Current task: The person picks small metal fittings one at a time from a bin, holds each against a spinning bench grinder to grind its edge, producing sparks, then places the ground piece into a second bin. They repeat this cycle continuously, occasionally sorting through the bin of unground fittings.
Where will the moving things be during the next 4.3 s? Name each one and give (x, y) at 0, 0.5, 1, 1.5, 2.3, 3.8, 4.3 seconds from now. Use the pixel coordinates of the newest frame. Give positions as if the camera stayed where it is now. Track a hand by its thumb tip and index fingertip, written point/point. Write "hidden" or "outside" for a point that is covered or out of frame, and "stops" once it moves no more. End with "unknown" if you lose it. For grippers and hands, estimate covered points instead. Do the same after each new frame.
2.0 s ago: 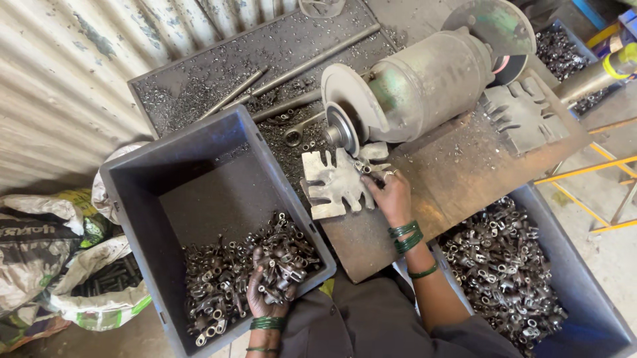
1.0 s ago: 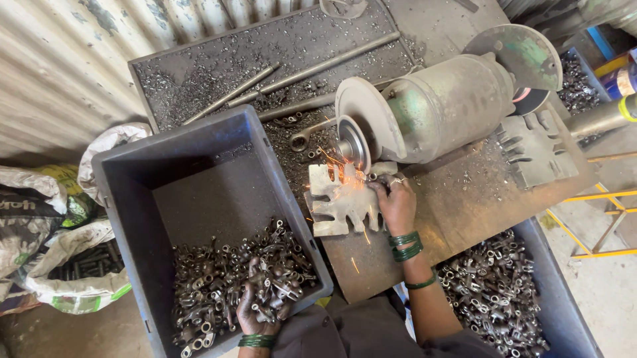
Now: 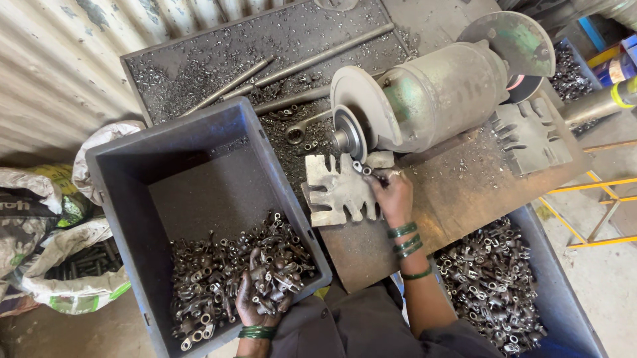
handful of metal fittings: (272, 284) (274, 284) (275, 283) (277, 284) (294, 270) (295, 279) (296, 277)
small metal fitting: (363, 170) (376, 171) (367, 166) (374, 170) hidden hidden hidden
left hand: (241, 273)/(258, 247) (245, 272)/(261, 246) (246, 274)/(262, 247) (248, 274)/(264, 247) (266, 259)/(281, 229) (262, 268)/(280, 238) (268, 266)/(286, 233)
right hand: (366, 179)/(375, 176) (376, 183)/(385, 183) (370, 177)/(380, 172) (378, 181)/(387, 178) outside outside (326, 305)/(313, 262)

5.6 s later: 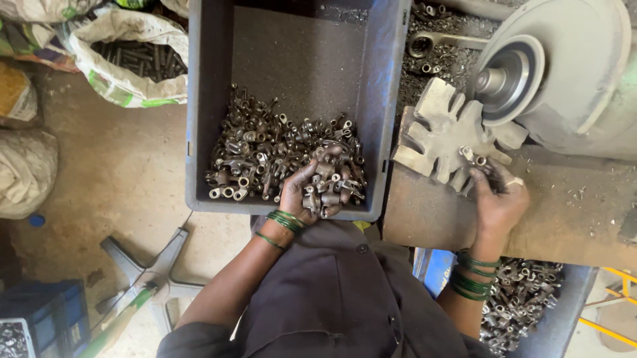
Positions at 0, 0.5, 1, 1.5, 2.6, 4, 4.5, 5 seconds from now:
handful of metal fittings: (331, 184) (311, 188) (307, 193) (310, 192) (308, 186) (275, 187) (262, 189) (317, 208)
small metal fitting: (474, 157) (472, 148) (475, 141) (475, 136) (473, 150) hidden hidden hidden
left hand: (312, 158)/(337, 149) (289, 156)/(312, 160) (294, 166)/(310, 155) (297, 172)/(313, 156) (295, 166)/(312, 148) (269, 162)/(274, 152) (259, 162)/(277, 163) (317, 192)/(328, 174)
right hand: (473, 169)/(487, 159) (463, 161)/(474, 163) (473, 150)/(485, 148) (472, 144)/(483, 144) (464, 161)/(475, 165) (524, 306)/(537, 315) (364, 205)/(383, 194) (333, 209)/(339, 192)

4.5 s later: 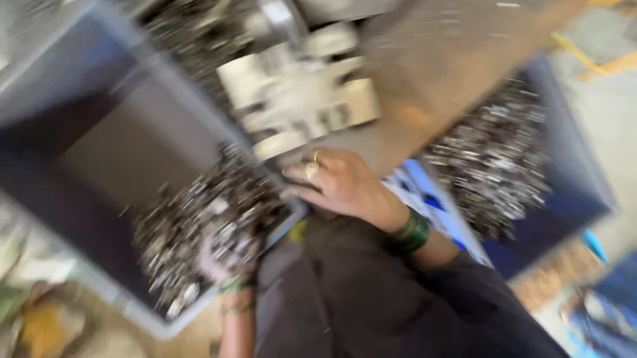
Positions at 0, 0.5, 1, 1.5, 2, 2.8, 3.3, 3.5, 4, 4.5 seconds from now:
handful of metal fittings: (233, 244) (275, 222) (249, 221) (249, 223) (254, 221) (258, 223) (255, 228) (256, 225) (266, 211) (272, 192)
small metal fitting: hidden (270, 212) (345, 76) (329, 57) (327, 51) (334, 66) (330, 58) (334, 61) hidden hidden
left hand: (209, 228)/(225, 214) (261, 213)/(261, 188) (219, 218)/(234, 196) (224, 219)/(235, 194) (231, 222)/(240, 193) (232, 224)/(247, 202) (232, 228)/(247, 205) (235, 225)/(245, 200) (246, 208)/(256, 183) (252, 191)/(259, 162)
right hand: (294, 194)/(299, 170) (277, 218)/(266, 203) (347, 87)/(357, 78) (335, 69)/(343, 59) (335, 58)/(342, 47) (342, 82)/(347, 82) (334, 69)/(345, 63) (340, 71)/(350, 67) (470, 109)/(487, 101) (385, 355)/outside

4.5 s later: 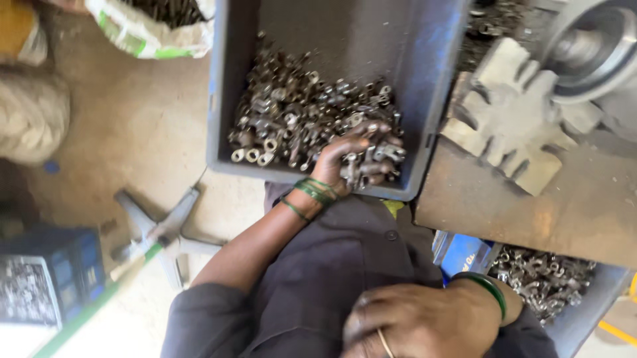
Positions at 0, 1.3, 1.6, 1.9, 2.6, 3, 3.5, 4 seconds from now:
handful of metal fittings: (370, 159) (378, 148) (377, 151) (385, 151) (391, 145) (372, 157) (363, 162) (354, 159)
small metal fitting: hidden hidden hidden hidden hidden hidden (453, 150) (523, 144)
left hand: (363, 142)/(385, 128) (365, 131)/(389, 110) (364, 127)/(390, 116) (377, 131)/(400, 117) (375, 114)/(406, 107) (357, 131)/(387, 123) (351, 136)/(378, 125) (344, 139)/(362, 123)
right hand: outside outside outside outside (417, 313)/(409, 299) (431, 160)/(442, 136) (462, 171)/(478, 150) (507, 151)/(549, 135)

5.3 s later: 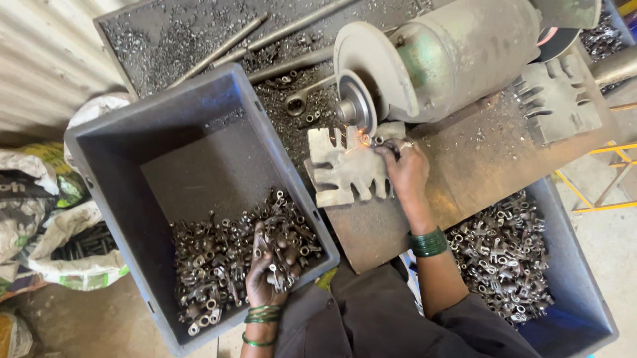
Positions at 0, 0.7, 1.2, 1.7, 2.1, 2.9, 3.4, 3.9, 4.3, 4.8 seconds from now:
handful of metal fittings: (280, 265) (274, 262) (276, 257) (267, 260) (268, 259) (262, 260) (245, 265) (239, 253) (236, 256) (231, 261)
small metal fitting: (374, 140) (366, 142) (366, 151) (359, 139) (360, 138) (375, 147) (416, 191) hidden hidden hidden
left hand: (266, 256)/(263, 222) (261, 249)/(261, 216) (261, 243)/(262, 215) (236, 239)/(260, 217) (244, 239)/(260, 217) (238, 239)/(255, 218) (215, 237)/(237, 225) (218, 220)/(235, 211) (217, 225)/(230, 217) (224, 229)/(234, 223)
right hand: (378, 148)/(386, 144) (369, 151)/(380, 149) (366, 163)/(377, 164) (360, 151)/(376, 152) (363, 146)/(376, 144) (369, 153)/(378, 155) (419, 209)/(428, 208) (373, 249)/(392, 232) (252, 286)/(247, 257) (305, 218)/(304, 194)

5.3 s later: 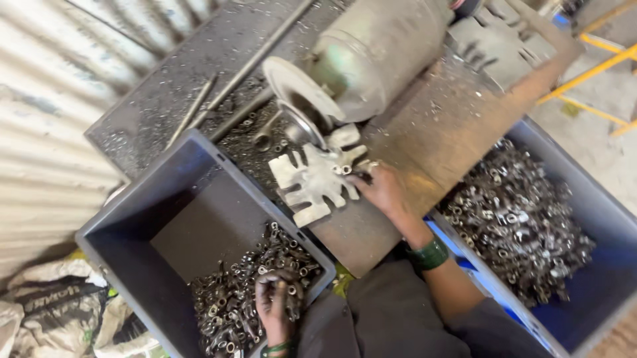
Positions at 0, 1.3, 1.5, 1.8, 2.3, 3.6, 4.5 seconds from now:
handful of metal fittings: (287, 296) (293, 292) (293, 292) (292, 291) (291, 294) hidden (317, 260)
small metal fitting: (344, 170) (337, 148) (340, 152) (349, 149) (337, 151) (327, 155) (391, 199)
left hand: (284, 283)/(280, 278) (290, 283)/(295, 282) (285, 280)/(291, 279) (284, 280)/(291, 277) (282, 283)/(289, 282) (273, 252)/(271, 245) (311, 255)/(312, 247)
right hand: (349, 179)/(355, 170) (343, 157)/(352, 149) (345, 160)/(354, 152) (352, 160)/(360, 157) (345, 159)/(354, 152) (331, 166)/(339, 155) (382, 213)/(378, 194)

